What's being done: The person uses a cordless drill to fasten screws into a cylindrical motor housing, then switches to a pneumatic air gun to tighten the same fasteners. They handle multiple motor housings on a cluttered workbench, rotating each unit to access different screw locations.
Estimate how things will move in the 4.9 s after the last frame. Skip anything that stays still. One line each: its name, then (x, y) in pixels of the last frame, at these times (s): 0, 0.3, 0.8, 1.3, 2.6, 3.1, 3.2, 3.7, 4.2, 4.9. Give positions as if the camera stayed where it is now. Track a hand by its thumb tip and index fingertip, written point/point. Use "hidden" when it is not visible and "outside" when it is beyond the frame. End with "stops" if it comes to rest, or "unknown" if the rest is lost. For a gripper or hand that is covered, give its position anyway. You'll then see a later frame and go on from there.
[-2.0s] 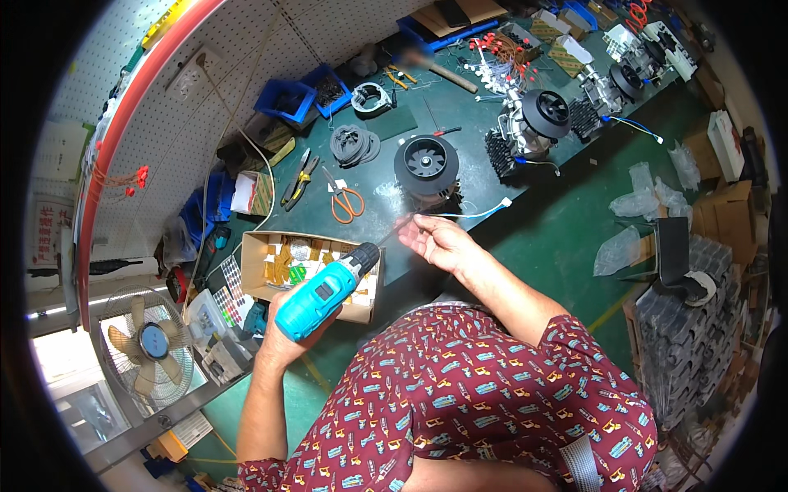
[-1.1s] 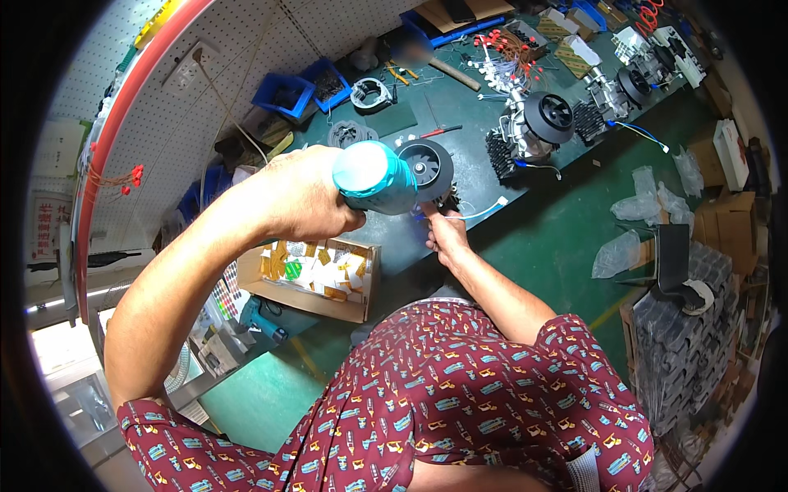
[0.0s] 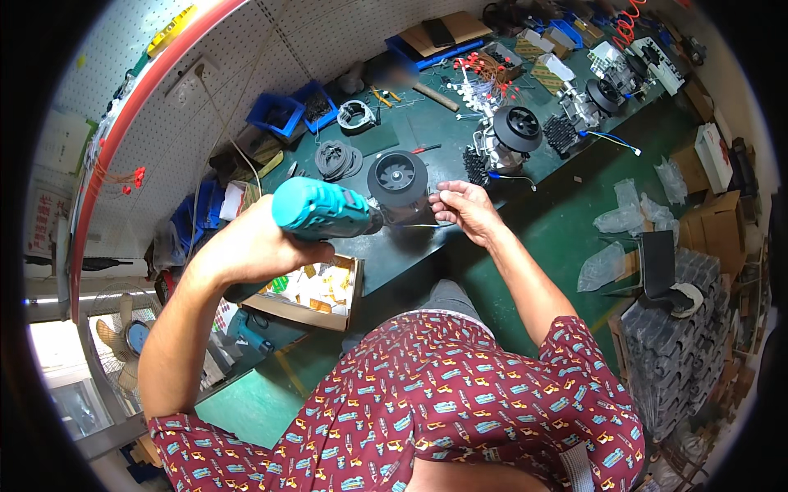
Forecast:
teal cordless drill: (323, 210) (303, 231) (357, 188) (379, 184) (369, 100) (309, 164) (314, 171) (328, 177) (294, 224) (292, 253)
left hand: (333, 257)/(353, 214) (324, 274)/(332, 242) (362, 229)/(380, 191) (380, 218)/(380, 193) (386, 145)/(400, 105) (339, 187)/(325, 178) (347, 185)/(333, 177) (373, 167)/(349, 171) (332, 219)/(315, 212) (319, 258)/(312, 244)
right hand: (442, 191)/(438, 188) (437, 194)/(430, 191) (417, 212)/(431, 183) (410, 214)/(425, 184) (421, 214)/(425, 188) (521, 55)/(519, 53) (510, 61)/(508, 63) (502, 72)/(502, 72) (471, 25)/(468, 20) (379, 102)/(379, 101)

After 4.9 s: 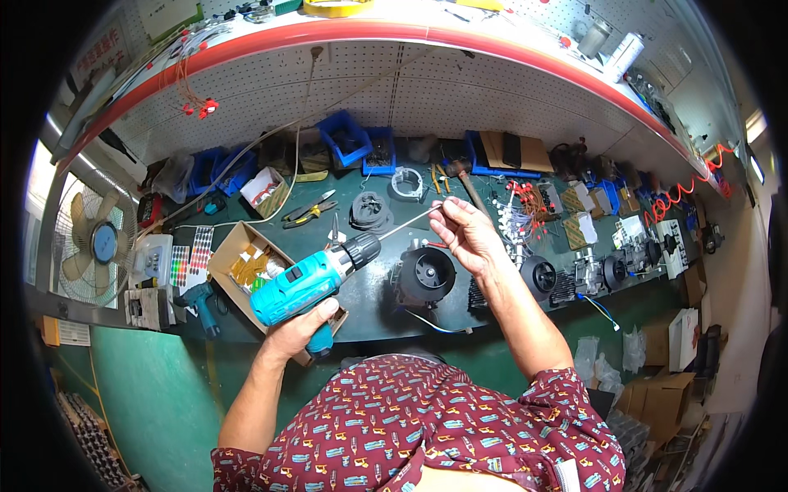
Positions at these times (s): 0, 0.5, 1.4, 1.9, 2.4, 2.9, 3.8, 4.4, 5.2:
teal cordless drill: (308, 284) (292, 267) (339, 240) (421, 216) (387, 236) (319, 218) (320, 246) stops
motor housing with black fan: (425, 276) (425, 276) (425, 278) (425, 280) (415, 284) (423, 291) stops
small screw: (440, 205) (403, 238) hidden hidden hidden hidden hidden hidden hidden
left hand: (333, 306)/(330, 288) (313, 294)/(311, 273) (342, 277)/(337, 250) (385, 254)/(376, 238) (372, 265)/(367, 245) (308, 243)/(307, 223) (369, 138)/(367, 134) (684, 237)/(685, 237) (674, 216)/(673, 215)
right hand: (450, 203)/(448, 199) (404, 237)/(402, 239) (397, 245)/(401, 260) (405, 255)/(399, 252) (388, 262)/(386, 260) (397, 227)/(383, 238) (496, 431)/(494, 433) (573, 374)/(571, 371) (643, 296)/(645, 293)

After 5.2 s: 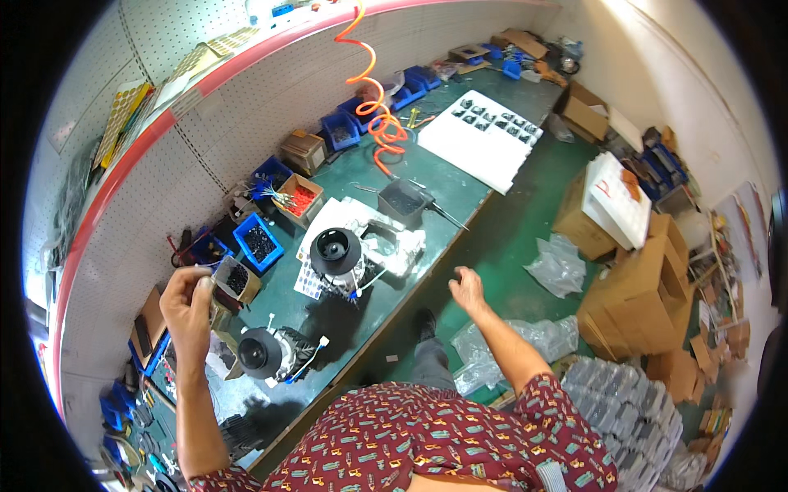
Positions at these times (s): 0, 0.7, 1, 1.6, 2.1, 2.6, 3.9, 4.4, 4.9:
pneumatic driver with orange coiled hose: (419, 197) (420, 187) (439, 167) (274, 204) (243, 229) (243, 249) (282, 209) (270, 299) (272, 306)
motor housing with black fan: (337, 258) (337, 258) (337, 258) (337, 258) (331, 279) (331, 282) (327, 282) (333, 272) (335, 271)
left hand: (204, 283)/(207, 277) (287, 304)/(286, 300) (383, 249)/(358, 222) (289, 179)/(280, 166) (257, 205)/(249, 203) (252, 226)/(238, 223) (301, 200)/(288, 190) (284, 278)/(263, 271) (289, 290)/(269, 285)
right hand: (450, 283)/(456, 270) (434, 210)/(440, 213) (449, 204)/(452, 215) (406, 212)/(404, 202) (351, 297)/(350, 255) (350, 299)/(346, 263) (349, 300)/(343, 263) (351, 294)/(347, 256) (350, 293)/(349, 254)

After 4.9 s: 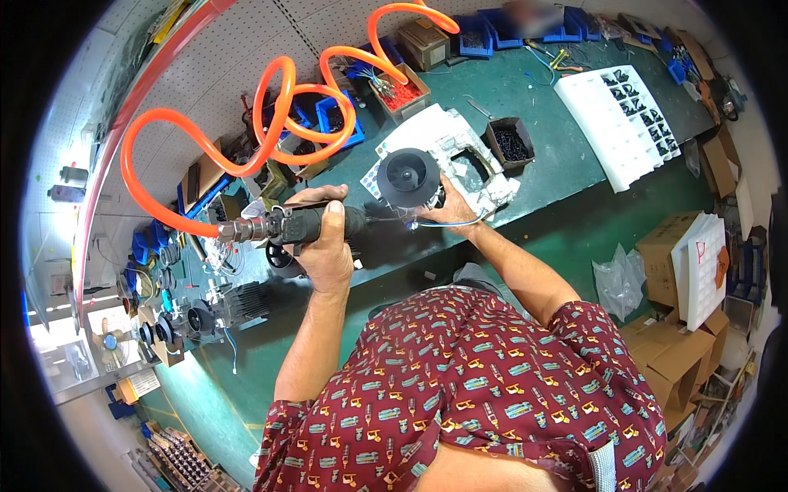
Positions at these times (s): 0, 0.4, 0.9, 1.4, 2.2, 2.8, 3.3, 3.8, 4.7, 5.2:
pneumatic driver with orange coiled hose: (310, 224) (366, 206) (362, 207) (353, 207) (387, 186) (420, 165) (418, 172) (341, 139) (290, 164) (296, 164)
left hand: (339, 206)/(319, 194) (404, 204)/(393, 184) (404, 206)/(387, 191) (393, 197)/(375, 180) (435, 174)/(415, 154) (456, 169)/(445, 146) (457, 174)/(449, 160) (398, 152)/(392, 130) (322, 154)/(317, 147) (329, 155)/(321, 146)
right hand: (415, 214)/(434, 170) (415, 218)/(433, 172) (413, 216)/(418, 178) (414, 215)/(430, 171) (411, 214)/(426, 170) (409, 215)/(420, 173) (406, 215)/(411, 176) (417, 216)/(427, 173) (428, 207)/(432, 192) (428, 208)/(431, 195)

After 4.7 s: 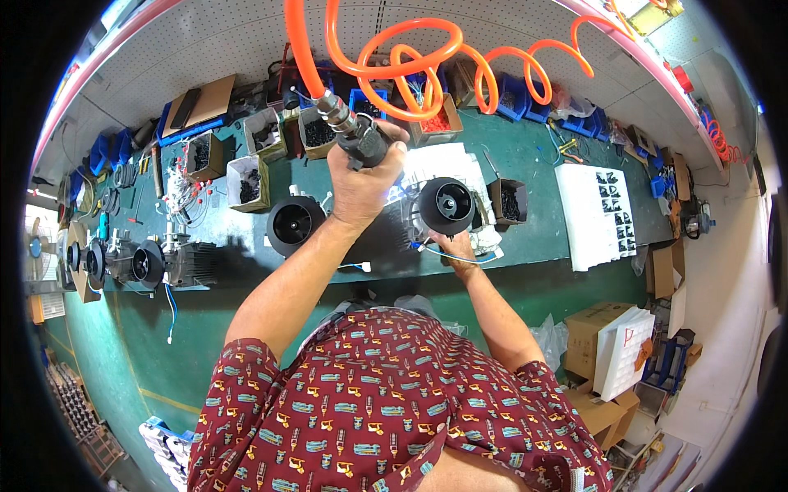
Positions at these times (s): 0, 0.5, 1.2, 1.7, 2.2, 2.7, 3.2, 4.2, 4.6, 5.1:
pneumatic driver with orange coiled hose: (362, 139) (367, 142) (410, 129) (448, 139) (373, 106) (243, 165) (239, 164) (270, 158) (250, 144) (199, 241)
left hand: (401, 147)/(401, 138) (405, 151)/(404, 139) (437, 156)/(442, 138) (465, 161)/(462, 154) (415, 125)/(418, 110) (272, 149)/(265, 137) (263, 151)/(257, 137) (301, 157)/(295, 146) (292, 151)/(290, 130) (226, 233)/(221, 218)
right hand: (430, 233)/(434, 220) (429, 234)/(433, 223) (429, 238)/(433, 221) (421, 238)/(436, 213) (430, 230)/(446, 207) (358, 268)/(367, 246) (302, 253)/(328, 212) (299, 253)/(326, 211) (305, 251)/(330, 211) (311, 250)/(334, 212)

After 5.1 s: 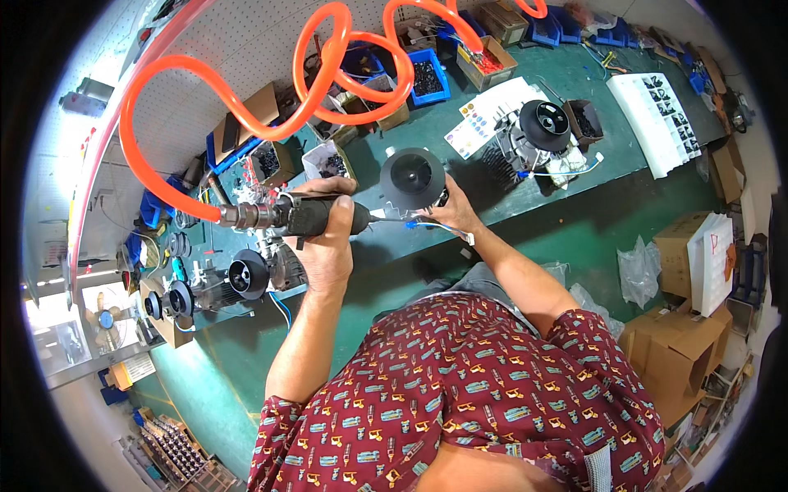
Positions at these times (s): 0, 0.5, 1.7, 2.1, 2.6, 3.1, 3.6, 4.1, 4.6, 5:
pneumatic driver with orange coiled hose: (315, 215) (319, 222) (355, 214) (354, 206) (361, 203) (400, 202) (392, 212) (418, 181) (414, 180) (417, 167)
left hand: (346, 198)/(336, 184) (350, 208)/(334, 191) (400, 207)/(389, 193) (397, 201)/(388, 187) (412, 194)/(386, 165) (443, 191)/(423, 167) (440, 196)/(421, 174) (461, 183)/(452, 160) (461, 176)/(449, 159) (460, 168)/(450, 154)

